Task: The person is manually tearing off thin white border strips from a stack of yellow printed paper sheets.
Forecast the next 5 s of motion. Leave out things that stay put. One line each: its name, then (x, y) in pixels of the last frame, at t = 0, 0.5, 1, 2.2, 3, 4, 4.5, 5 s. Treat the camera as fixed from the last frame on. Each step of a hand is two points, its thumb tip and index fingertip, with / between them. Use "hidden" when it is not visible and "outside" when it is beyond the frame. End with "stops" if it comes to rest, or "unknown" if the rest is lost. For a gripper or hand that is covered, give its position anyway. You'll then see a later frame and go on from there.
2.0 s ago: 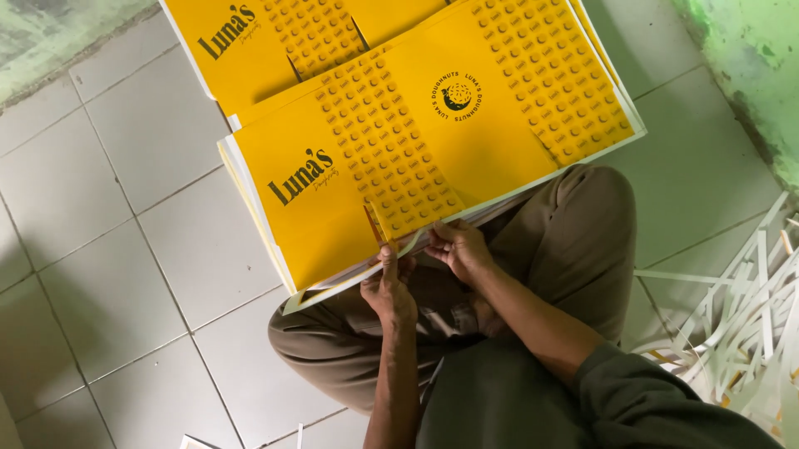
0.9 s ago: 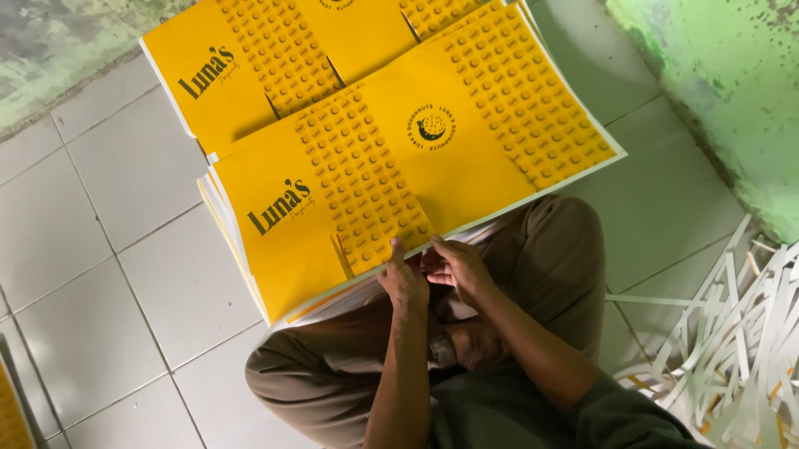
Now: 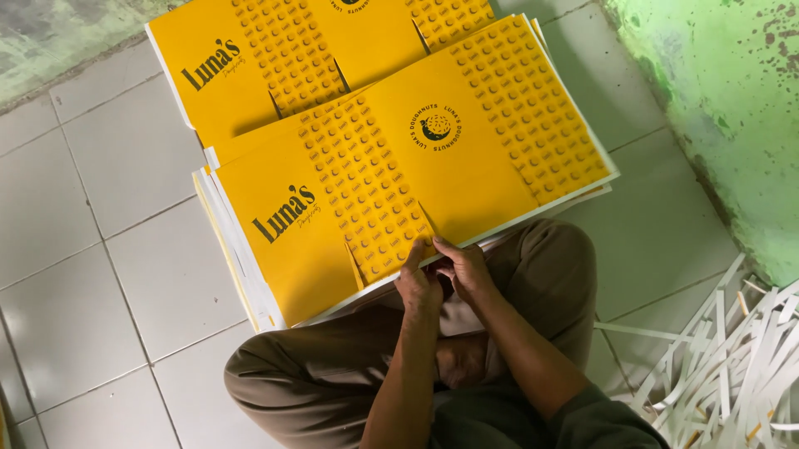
yellow printed paper sheet: (402, 168) (398, 170) (393, 171) (385, 184) (381, 186) (372, 187) (374, 182) (380, 180)
thin white border strip: (512, 223) (507, 221) (509, 213) (501, 217) (500, 215) (522, 241) (531, 247) (561, 252)
left hand: (418, 236)/(419, 249) (415, 223)/(415, 247) (407, 231)/(418, 242) (448, 240)/(469, 224) (489, 234)/(477, 223) (474, 210)/(479, 213) (472, 213)/(478, 214) (510, 186)/(510, 197)
right hand: (423, 233)/(429, 242) (417, 222)/(424, 225) (445, 232)/(451, 225) (504, 203)/(514, 199) (502, 204)/(509, 197) (544, 185)/(535, 195) (565, 170)/(558, 179) (567, 179)/(570, 187)

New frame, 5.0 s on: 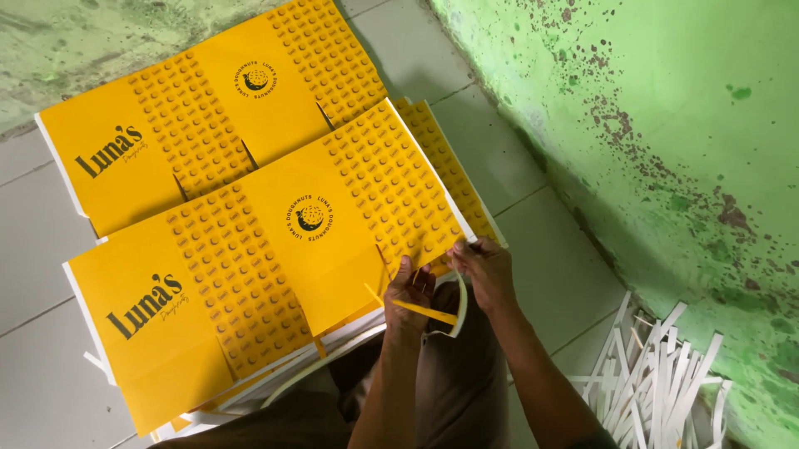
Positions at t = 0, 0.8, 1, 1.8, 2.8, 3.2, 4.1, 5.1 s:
yellow printed paper sheet: (275, 259) (274, 260) (270, 264) (249, 253) (238, 258) (240, 260) (248, 264) (263, 269)
thin white border strip: (459, 312) (470, 347) (466, 355) (445, 329) (415, 338) (425, 372) (443, 369) (461, 380)
left hand: (405, 253)/(410, 261) (419, 254)/(418, 263) (420, 260)/(421, 267) (339, 104)/(327, 99) (350, 122)/(342, 126) (348, 116)/(341, 119) (342, 116)/(336, 117) (351, 118)/(341, 120)
right hand: (454, 243)/(461, 248) (463, 214)/(456, 215) (437, 208)/(440, 207) (400, 190)/(403, 185) (368, 142)/(381, 157) (381, 165)/(392, 175) (424, 194)/(424, 199) (450, 222)/(450, 229)

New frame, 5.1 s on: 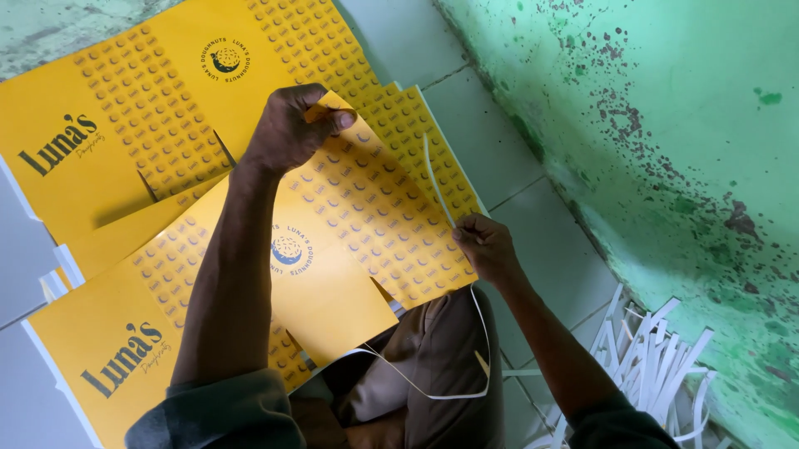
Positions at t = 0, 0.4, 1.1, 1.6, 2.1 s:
yellow printed paper sheet: (256, 293) (256, 286) (258, 270) (268, 281) (260, 296)
thin white border strip: (468, 395) (466, 384) (455, 275) (496, 269) (465, 299)
left hand: (349, 123)/(337, 124) (354, 114)/(302, 118) (345, 117)/(319, 83) (331, 392)/(320, 352) (276, 407)/(274, 394)
right hand: (455, 232)/(455, 238) (460, 231)/(458, 226) (492, 247)/(489, 249) (500, 293)/(519, 270) (338, 375)/(337, 387)

